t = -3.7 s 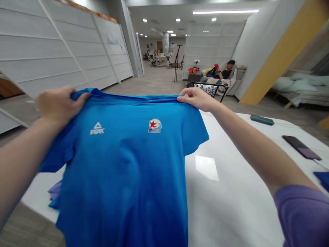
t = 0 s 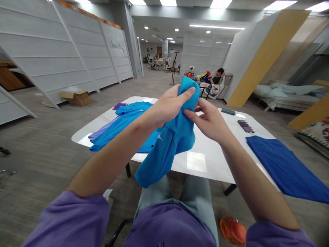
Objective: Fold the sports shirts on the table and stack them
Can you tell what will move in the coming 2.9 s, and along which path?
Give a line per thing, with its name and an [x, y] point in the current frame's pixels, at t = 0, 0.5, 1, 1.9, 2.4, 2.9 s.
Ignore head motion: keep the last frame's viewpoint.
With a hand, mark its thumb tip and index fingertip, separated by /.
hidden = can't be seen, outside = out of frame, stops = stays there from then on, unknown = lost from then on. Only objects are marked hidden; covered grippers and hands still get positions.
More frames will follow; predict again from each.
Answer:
turquoise T-shirt with green PEAK logo: [172, 137] [206, 140] [168, 173] [139, 104] [103, 96] [142, 127]
left hand: [198, 85]/[193, 93] [145, 121]/[141, 122] [152, 149]/[148, 139] outside/[7, 61] outside [131, 91]/[125, 92]
right hand: [186, 113]/[189, 112] [253, 106]/[238, 104] [188, 153]/[186, 149] [220, 7]/[201, 17] [169, 54]/[166, 57] [167, 98]/[167, 97]

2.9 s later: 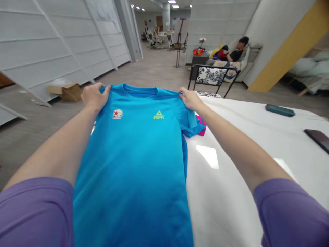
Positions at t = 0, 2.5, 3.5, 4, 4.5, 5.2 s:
turquoise T-shirt with green PEAK logo: [136, 165] [101, 193] stops
left hand: [112, 88]/[103, 91] outside outside/[325, 228] unknown
right hand: [180, 97]/[179, 95] outside unknown

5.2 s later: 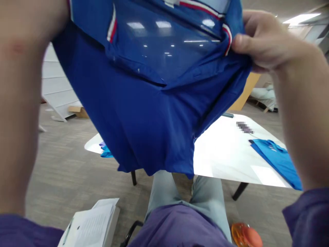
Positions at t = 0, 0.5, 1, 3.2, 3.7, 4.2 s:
royal blue polo shirt with striped trim: [154, 93] [112, 108] [141, 130] [183, 129] stops
blue Yantai Marathon T-shirt: [278, 159] [278, 159] [278, 159] [278, 159] [260, 149] [212, 164]
right hand: [231, 40]/[224, 46] [188, 64]/[188, 67] [161, 89]/[168, 90] [287, 167]/[286, 166] [253, 166]/[243, 161] [237, 164]/[223, 163]

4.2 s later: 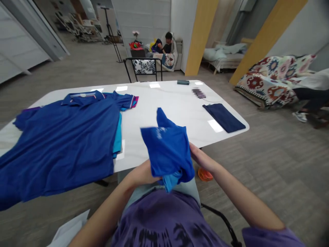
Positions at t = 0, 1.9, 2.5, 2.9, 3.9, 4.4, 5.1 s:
blue Yantai Marathon T-shirt: [167, 151] [33, 143] outside [36, 151] [67, 141] stops

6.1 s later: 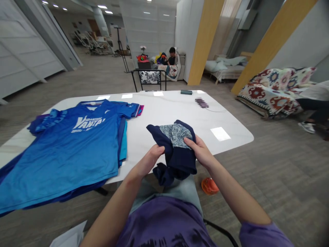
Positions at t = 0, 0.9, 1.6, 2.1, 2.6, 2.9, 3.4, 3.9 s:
navy top with patterned shoulders: [175, 151] [135, 140] hidden hidden [58, 122] [75, 138] [74, 124] [74, 124]
left hand: [166, 147]/[172, 146] [91, 122]/[93, 118] unknown
right hand: [184, 139]/[180, 134] [128, 92]/[129, 92] unknown

